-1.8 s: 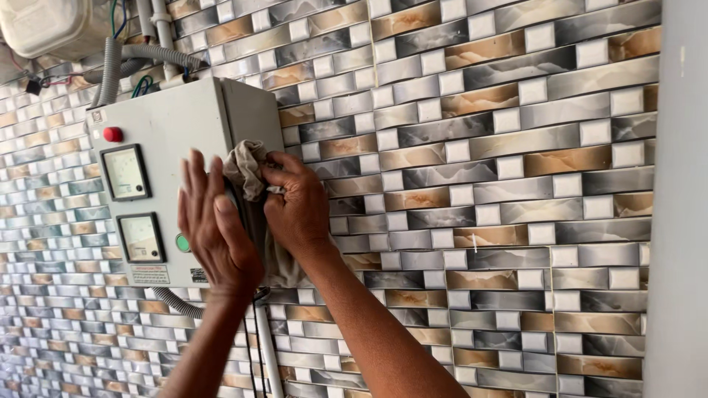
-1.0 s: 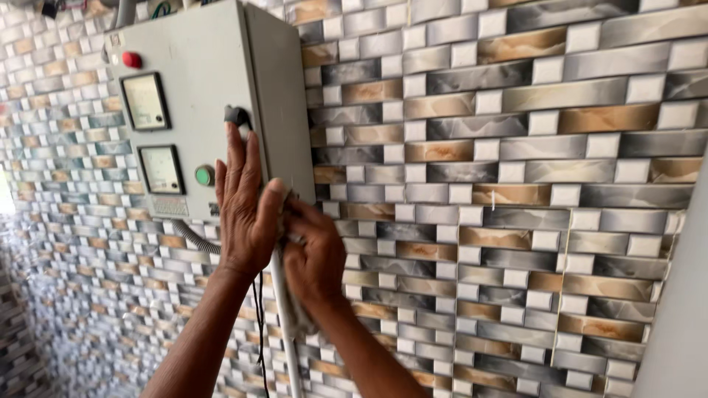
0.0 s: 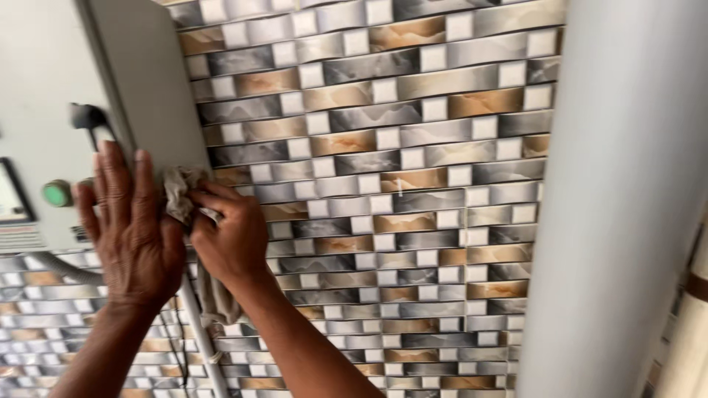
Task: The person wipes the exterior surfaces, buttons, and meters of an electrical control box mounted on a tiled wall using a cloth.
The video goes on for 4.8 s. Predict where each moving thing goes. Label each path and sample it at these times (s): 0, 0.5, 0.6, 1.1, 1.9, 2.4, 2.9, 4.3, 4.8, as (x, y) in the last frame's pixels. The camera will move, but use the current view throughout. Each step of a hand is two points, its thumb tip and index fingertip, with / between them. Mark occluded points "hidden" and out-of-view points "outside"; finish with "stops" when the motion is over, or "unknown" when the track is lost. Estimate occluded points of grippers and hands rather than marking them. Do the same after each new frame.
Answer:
beige cloth with dark blue patch: (199, 238) (246, 233) (188, 203) (244, 225) (191, 209) (193, 222) (148, 107) (191, 240) (241, 242)
left hand: (160, 209)/(141, 149) (168, 211)/(140, 149) (170, 212)/(139, 150) (169, 214)/(130, 151) (192, 223)/(130, 150) (169, 222)/(130, 150) (157, 207)/(119, 149) (177, 162)/(136, 90) (180, 164)/(149, 93)
right hand: (202, 209)/(192, 186) (205, 198)/(211, 181) (198, 204)/(201, 187) (203, 201)/(208, 179) (205, 199)/(201, 178) (201, 201)/(191, 160) (156, 123)/(154, 92) (183, 247)/(174, 203) (234, 226)/(224, 228)

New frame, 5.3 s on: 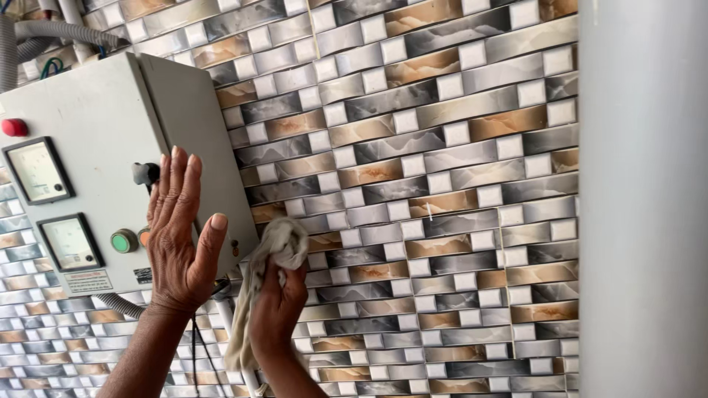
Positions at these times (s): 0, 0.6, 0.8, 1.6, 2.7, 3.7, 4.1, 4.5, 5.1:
beige cloth with dark blue patch: (263, 271) (201, 248) (152, 286) (47, 209) (104, 222) (89, 168) (84, 129) (99, 204) (114, 175)
left hand: (221, 213)/(193, 155) (91, 196)/(133, 159) (88, 208)/(124, 208) (106, 196)/(99, 171) (131, 202)/(142, 184) (114, 152)/(135, 158) (124, 133)/(131, 110) (114, 194)/(136, 180) (138, 162)/(153, 162)
right hand: (254, 276)/(249, 260) (224, 213)/(203, 207) (151, 191)/(131, 200) (102, 140)/(84, 82) (31, 169)/(113, 81) (30, 160)/(111, 76) (33, 150)/(116, 75) (47, 146)/(121, 75) (159, 86)/(149, 57)

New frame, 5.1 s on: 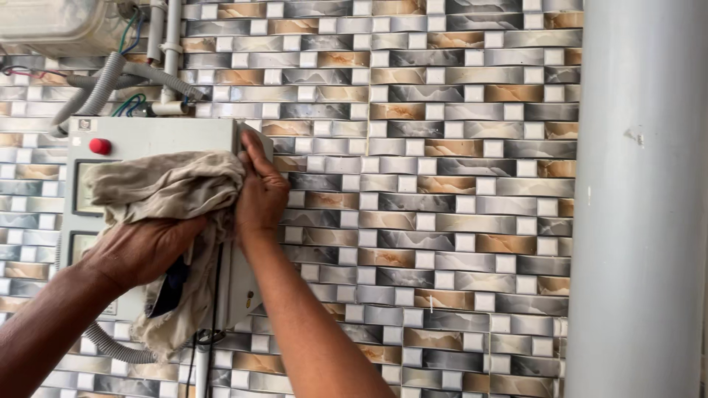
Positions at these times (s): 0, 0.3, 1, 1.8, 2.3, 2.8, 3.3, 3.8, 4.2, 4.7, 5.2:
beige cloth with dark blue patch: (177, 216) (167, 184) (178, 278) (196, 271) (171, 301) (134, 338) (59, 324) (154, 228) (174, 279) (173, 290) (160, 271)
thin black cord: (210, 326) (210, 326) (210, 326) (210, 326) outside (208, 349) (148, 363) hidden hidden hidden hidden
left hand: (206, 211)/(209, 210) (229, 183)/(231, 173) (175, 230)/(187, 224) (221, 237)/(215, 222) (109, 221)/(115, 222) (126, 239)/(141, 240) (74, 202)/(90, 202) (204, 210)/(207, 195) (191, 258)/(197, 243) (192, 265)/(175, 238) (172, 236)/(176, 241)
right hand: (248, 156)/(248, 133) (255, 143)/(244, 125) (230, 159)/(243, 135) (220, 164)/(246, 141) (227, 249)/(234, 242) (227, 246)/(233, 250) (192, 276)/(176, 276) (196, 179)/(236, 154) (224, 180)/(236, 157) (220, 183)/(231, 156) (232, 185)/(233, 159)

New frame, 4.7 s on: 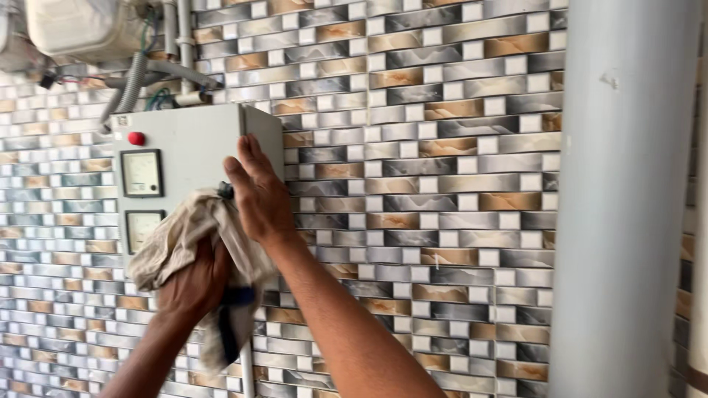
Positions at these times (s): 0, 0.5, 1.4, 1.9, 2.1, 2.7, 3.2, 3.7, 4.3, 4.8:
beige cloth with dark blue patch: (210, 254) (199, 239) (178, 266) (320, 226) (274, 146) (248, 134) (245, 125) (310, 90) (337, 62) (318, 114)
left hand: (222, 233)/(208, 212) (203, 210)/(209, 215) (149, 214)/(165, 211) (186, 172)/(188, 179) (208, 108)/(197, 86) (210, 89)/(213, 96) (188, 83)/(167, 87) (163, 77)/(150, 69) (209, 77)/(193, 64) (265, 101)/(260, 101)
right hand: (231, 161)/(243, 137) (243, 162)/(246, 139) (231, 224)/(258, 183) (348, 201)/(329, 196) (291, 126)/(285, 106) (232, 94)/(245, 101) (233, 89)/(239, 103) (325, 56)/(314, 75) (348, 41)/(335, 42) (336, 80)/(322, 79)

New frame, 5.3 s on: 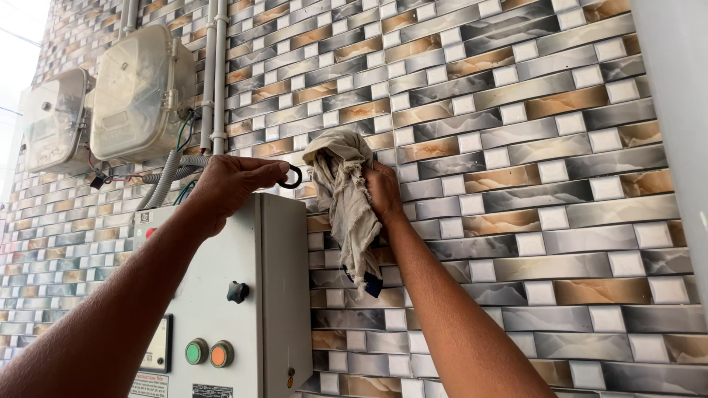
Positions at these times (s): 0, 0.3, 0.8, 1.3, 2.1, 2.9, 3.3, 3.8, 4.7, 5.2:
beige cloth with dark blue patch: (345, 199) (346, 202) (361, 205) (355, 229) (252, 209) (252, 195) (272, 218) (285, 216) (326, 217) (257, 220)
small black ring: (290, 177) (328, 218) (374, 290) (406, 328) hidden hidden hidden hidden hidden hidden
left hand: (282, 168)/(285, 169) (325, 207)/(325, 210) (378, 274)/(373, 277) (402, 325)/(407, 340) (186, 148)/(189, 143) (193, 151)/(178, 156) (190, 146)/(178, 140) (178, 150)/(159, 144) (183, 147)/(180, 139) (163, 110)/(189, 123)
right hand: (361, 167)/(350, 167) (354, 180)/(349, 178) (369, 181)/(370, 183) (367, 194)/(357, 199) (239, 179)/(242, 191) (250, 185)/(253, 196) (245, 175)/(242, 188) (268, 182)/(260, 189) (280, 175)/(279, 183) (295, 147)/(289, 149)

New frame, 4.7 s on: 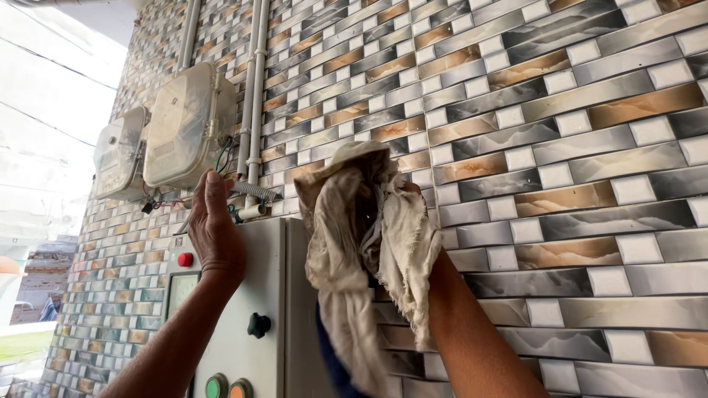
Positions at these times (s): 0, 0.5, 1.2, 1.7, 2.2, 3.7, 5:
beige cloth with dark blue patch: (360, 243) (285, 247) (223, 325) (221, 326) (233, 297) (216, 330) (167, 350)
left hand: (211, 173)/(213, 167) (194, 138)/(219, 150) (281, 202)/(295, 215) (265, 211)/(276, 211) (285, 216)/(286, 217) (295, 188)/(311, 216) (223, 215)/(214, 232)
right hand: (312, 200)/(312, 208) (325, 170)/(319, 173) (332, 186)/(309, 188) (297, 212)/(291, 202) (278, 224)/(302, 198) (305, 226)/(341, 193) (250, 198)/(264, 235)

